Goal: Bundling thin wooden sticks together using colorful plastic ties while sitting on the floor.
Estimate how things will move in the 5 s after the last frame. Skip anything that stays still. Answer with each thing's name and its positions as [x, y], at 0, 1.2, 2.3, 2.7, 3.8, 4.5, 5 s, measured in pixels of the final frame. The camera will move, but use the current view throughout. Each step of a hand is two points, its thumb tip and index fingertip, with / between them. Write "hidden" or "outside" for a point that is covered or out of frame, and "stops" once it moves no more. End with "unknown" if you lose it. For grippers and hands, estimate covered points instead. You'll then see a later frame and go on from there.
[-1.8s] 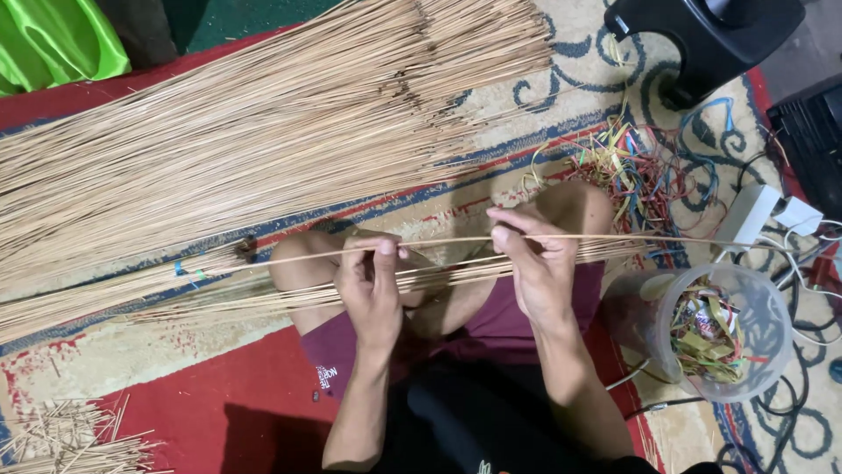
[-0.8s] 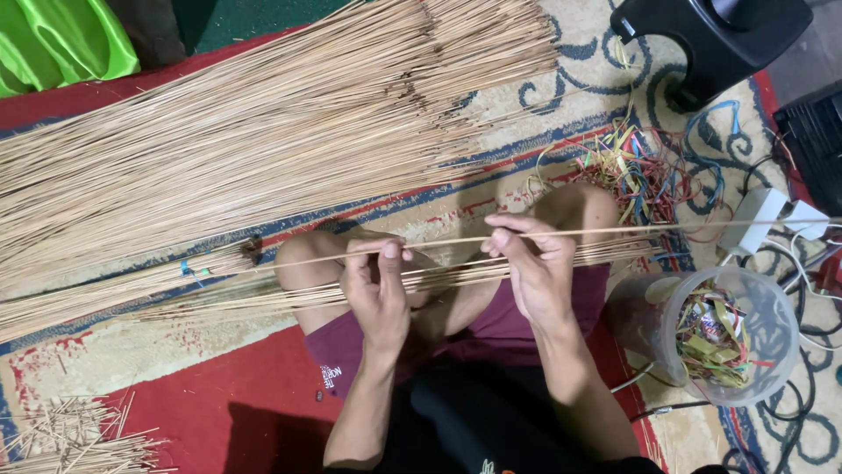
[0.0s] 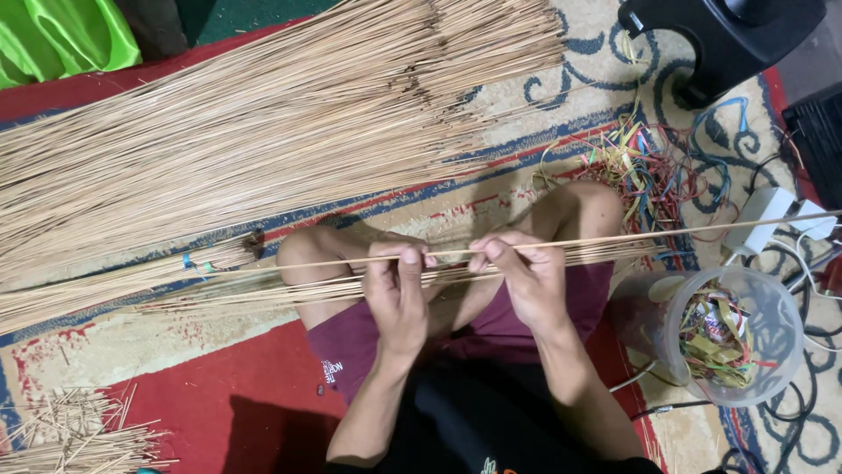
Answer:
single thin wooden stick: [500, 248] [381, 262] [278, 272] [277, 278] [281, 269] [403, 261] hidden
left hand: [407, 248]/[420, 252] [393, 250]/[407, 258] [401, 242]/[413, 245] [407, 249]/[428, 252] [405, 246]/[427, 248] [254, 284]/[278, 278] [349, 282]/[331, 269]
right hand: [484, 241]/[472, 244] [482, 246]/[487, 254] [518, 218]/[503, 225] [534, 227]/[494, 258] [498, 238]/[496, 248] [645, 231]/[658, 219] [634, 239]/[647, 220]

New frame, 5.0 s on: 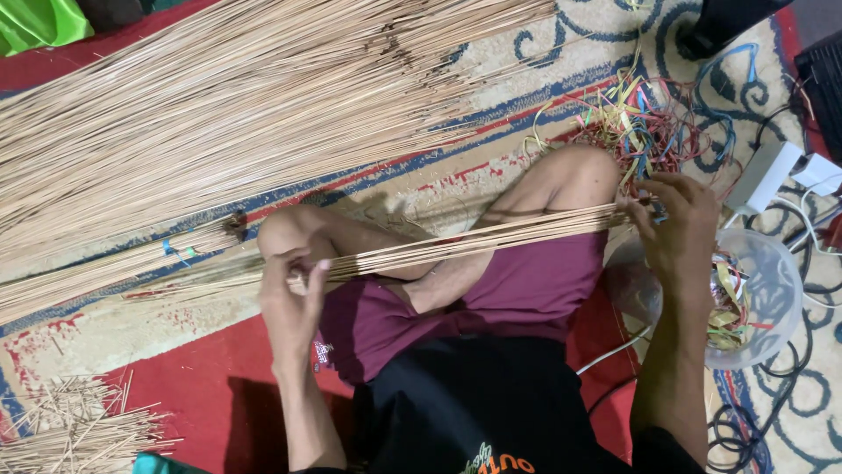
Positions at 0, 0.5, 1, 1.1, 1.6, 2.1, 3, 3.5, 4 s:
left hand: [326, 263]/[308, 250] [389, 262]/[387, 259] [383, 256]/[378, 257] [383, 257]/[376, 255] [380, 254]/[375, 257] [377, 253]/[374, 260] [380, 252]/[379, 253] stops
right hand: [626, 204]/[640, 184] [485, 238]/[489, 236] [491, 233]/[490, 223] [493, 233]/[490, 221] [490, 232]/[488, 225] [489, 230]/[484, 224] [496, 225]/[492, 219] [493, 223]/[487, 216] [490, 225]/[485, 220]

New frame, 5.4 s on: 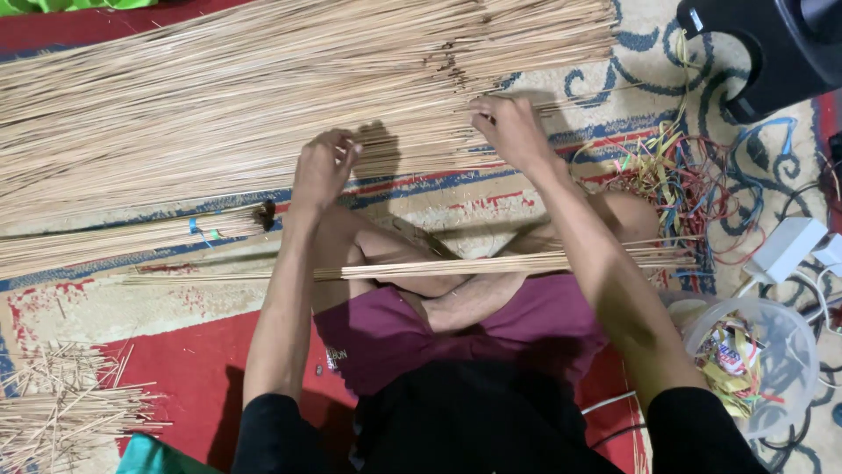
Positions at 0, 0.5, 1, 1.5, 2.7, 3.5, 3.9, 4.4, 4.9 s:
single thin wooden stick: hidden hidden [409, 71] [538, 181] [489, 271] [479, 298] [479, 297] [472, 303] [487, 291]
left hand: [359, 155]/[356, 144] [357, 108]/[331, 64] [321, 89]/[324, 86] [368, 188]/[363, 188] [419, 277]/[422, 260] [427, 306]/[434, 308] [438, 313]/[441, 306] [417, 290]/[416, 314] [457, 304]/[460, 296]
right hand: [470, 122]/[462, 113] [435, 64]/[430, 67] [681, 41]/[680, 51] [797, 172]/[769, 177] [606, 245]/[577, 257] [560, 283]/[534, 284] [564, 277]/[538, 281] [548, 300]/[526, 299] [561, 279]/[536, 279]

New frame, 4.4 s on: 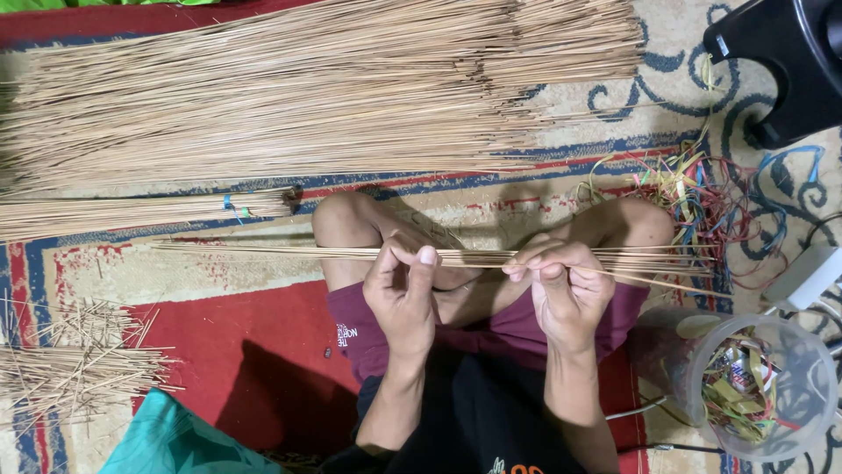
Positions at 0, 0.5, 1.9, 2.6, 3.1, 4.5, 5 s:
single thin wooden stick: [480, 266] [495, 254] [511, 252] [504, 252] [506, 246] [534, 249] [554, 247]
left hand: [429, 249]/[426, 273] [466, 257]/[469, 252] [474, 253]/[493, 251] [459, 255]/[473, 251] [451, 248]/[459, 234] [466, 244]/[482, 249] [476, 233]/[501, 244]
right hand: [552, 266]/[531, 267] [566, 250]/[543, 253] [567, 246]/[543, 249] [559, 244]/[537, 247] [558, 242]/[539, 245] [546, 249]/[520, 245] [512, 240]/[508, 212]

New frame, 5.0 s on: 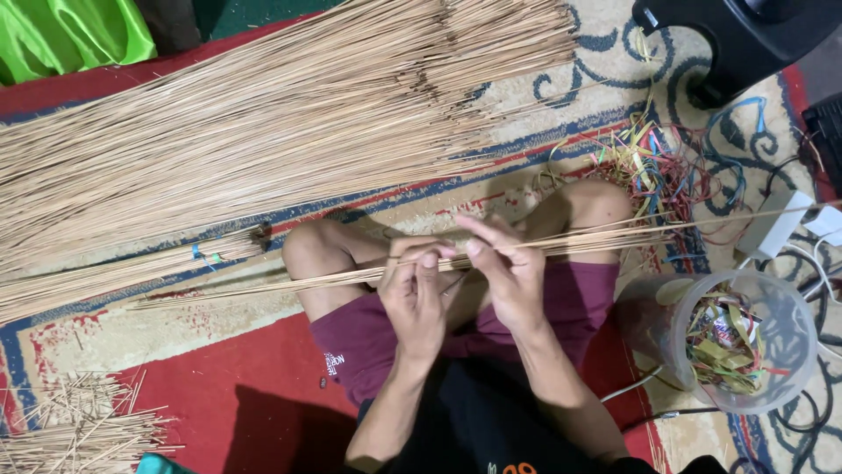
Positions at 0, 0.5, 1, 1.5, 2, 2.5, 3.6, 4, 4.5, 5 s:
single thin wooden stick: [507, 246] [511, 236] [513, 244] [506, 241] [507, 248] [500, 254] [375, 289] [363, 276] [363, 259] [335, 260]
left hand: [427, 247]/[454, 253] [408, 242]/[430, 248] [428, 249]/[444, 260] [406, 244]/[425, 248] [404, 251]/[421, 249] [374, 252]/[395, 249] [441, 264]/[450, 268] [422, 260]/[421, 256] [412, 243]/[390, 240] [417, 246]/[402, 248]
right hand: [468, 245]/[460, 219] [487, 237]/[482, 218] [483, 238]/[472, 238] [499, 231]/[490, 221] [486, 243]/[482, 235] [483, 254]/[478, 245] [517, 239]/[509, 253] [509, 244]/[488, 249] [505, 238]/[510, 219] [493, 251]/[493, 238]

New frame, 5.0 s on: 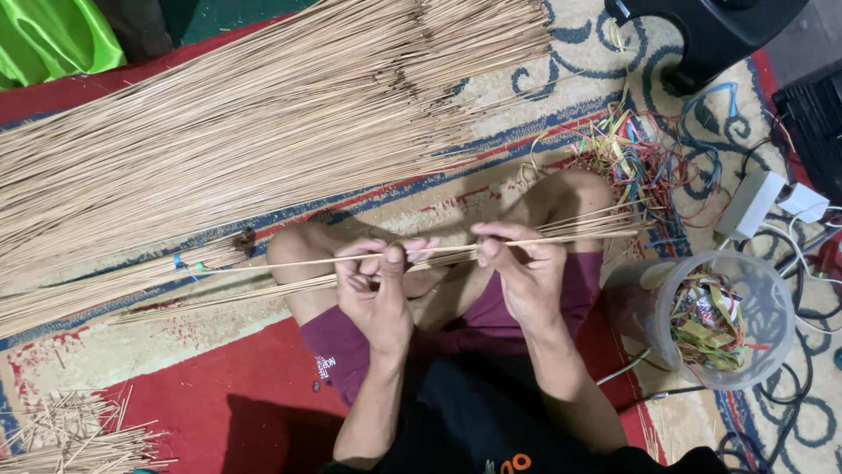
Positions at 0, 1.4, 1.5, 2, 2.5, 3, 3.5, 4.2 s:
single thin wooden stick: [316, 262] [254, 259] [255, 260] [263, 288] [252, 269] [254, 272] stops
left hand: [398, 244]/[383, 246] [372, 244]/[363, 241] [370, 243]/[362, 241] [413, 236]/[395, 244] [392, 236]/[381, 238] [388, 241]/[379, 251] [404, 238]/[389, 247] [389, 243]/[375, 256]
right hand: [475, 244]/[475, 231] [479, 250]/[470, 245] [473, 260]/[469, 246] [498, 229]/[478, 237] [541, 225]/[507, 217] [501, 246]/[491, 235] [483, 239]/[480, 240] [484, 243]/[482, 230]

